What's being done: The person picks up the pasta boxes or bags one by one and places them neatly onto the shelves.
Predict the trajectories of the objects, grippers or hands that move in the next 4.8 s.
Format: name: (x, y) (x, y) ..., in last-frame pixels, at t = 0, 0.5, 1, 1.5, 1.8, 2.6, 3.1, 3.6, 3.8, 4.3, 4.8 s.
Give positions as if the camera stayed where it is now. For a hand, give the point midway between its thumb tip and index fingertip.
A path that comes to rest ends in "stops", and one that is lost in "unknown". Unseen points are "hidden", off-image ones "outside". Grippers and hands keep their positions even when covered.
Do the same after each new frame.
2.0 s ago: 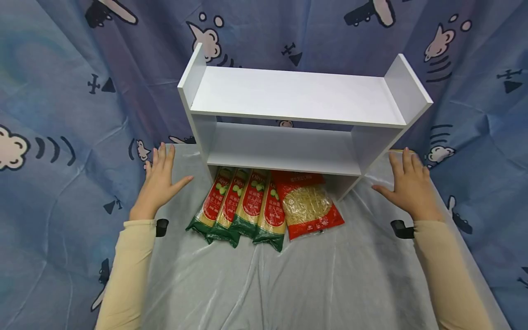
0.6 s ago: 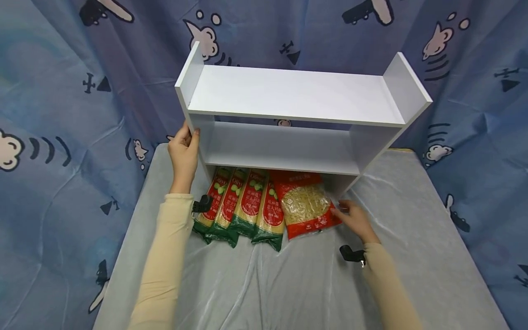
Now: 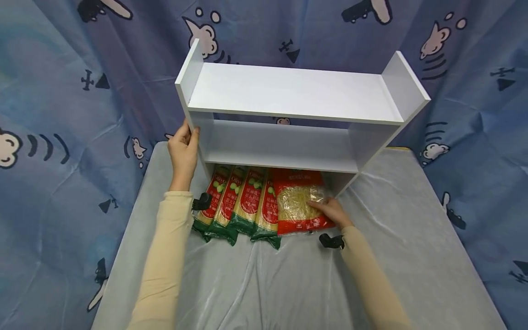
red bag of fusilli pasta: (301, 200) (299, 200) (298, 202) (296, 205) (298, 214) (299, 225) (302, 203) (295, 151) (287, 127) (263, 97) (243, 88)
right hand: (322, 204) (323, 197) (313, 202) (312, 204) (312, 209) (317, 215) (326, 192) (318, 137) (307, 111) (279, 75) (260, 66)

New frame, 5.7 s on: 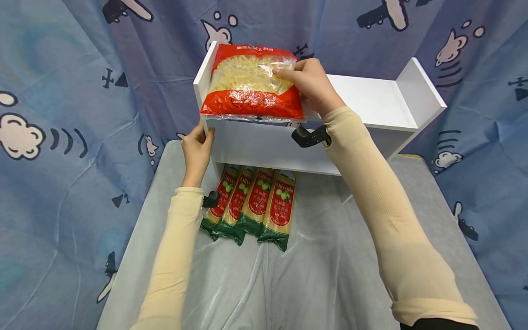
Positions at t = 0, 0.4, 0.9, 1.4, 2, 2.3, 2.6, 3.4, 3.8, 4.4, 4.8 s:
right hand: (289, 78) (304, 76) (330, 103) (329, 147) (318, 185) (310, 198) (306, 210) (297, 218) (295, 218) (303, 219) (300, 220)

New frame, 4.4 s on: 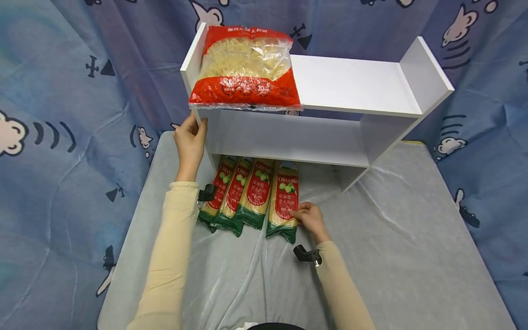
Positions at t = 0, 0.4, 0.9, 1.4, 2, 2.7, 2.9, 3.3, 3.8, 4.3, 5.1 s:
green Olivoilà spaghetti pack: (285, 199) (285, 199) (288, 201) (287, 203) (294, 210) (297, 220) (299, 223) (304, 230) (310, 237) (320, 234) (343, 207)
right hand: (302, 210) (299, 211) (301, 213) (299, 210) (304, 217) (308, 226) (311, 229) (316, 237) (323, 247) (336, 250) (362, 230)

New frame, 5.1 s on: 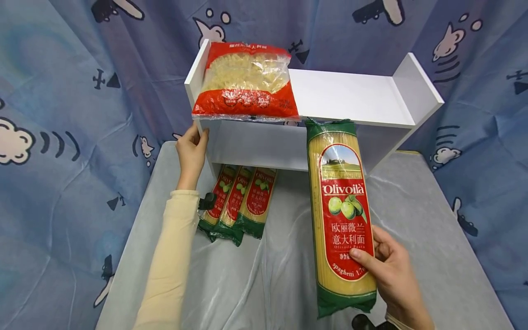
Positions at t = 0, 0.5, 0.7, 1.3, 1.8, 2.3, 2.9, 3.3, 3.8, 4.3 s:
green Olivoilà spaghetti pack: (341, 214) (341, 175) (337, 159) (330, 123) (324, 105) stops
right hand: (359, 236) (358, 196) (354, 179) (345, 131) (337, 110) (337, 113) (358, 143) (325, 178) (292, 202) (279, 211)

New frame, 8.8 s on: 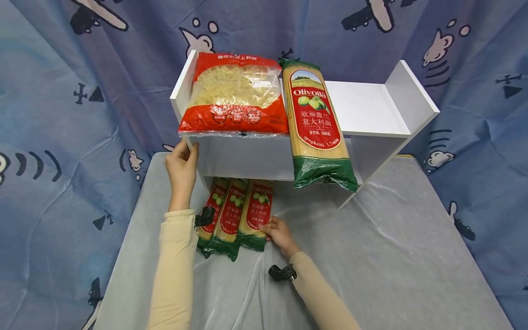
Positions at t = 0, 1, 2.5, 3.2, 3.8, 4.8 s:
green Olivoilà spaghetti pack: (257, 213) (269, 219) (307, 261) (340, 271) (390, 255) (393, 167)
right hand: (272, 226) (283, 226) (322, 267) (362, 295) (410, 285) (420, 182)

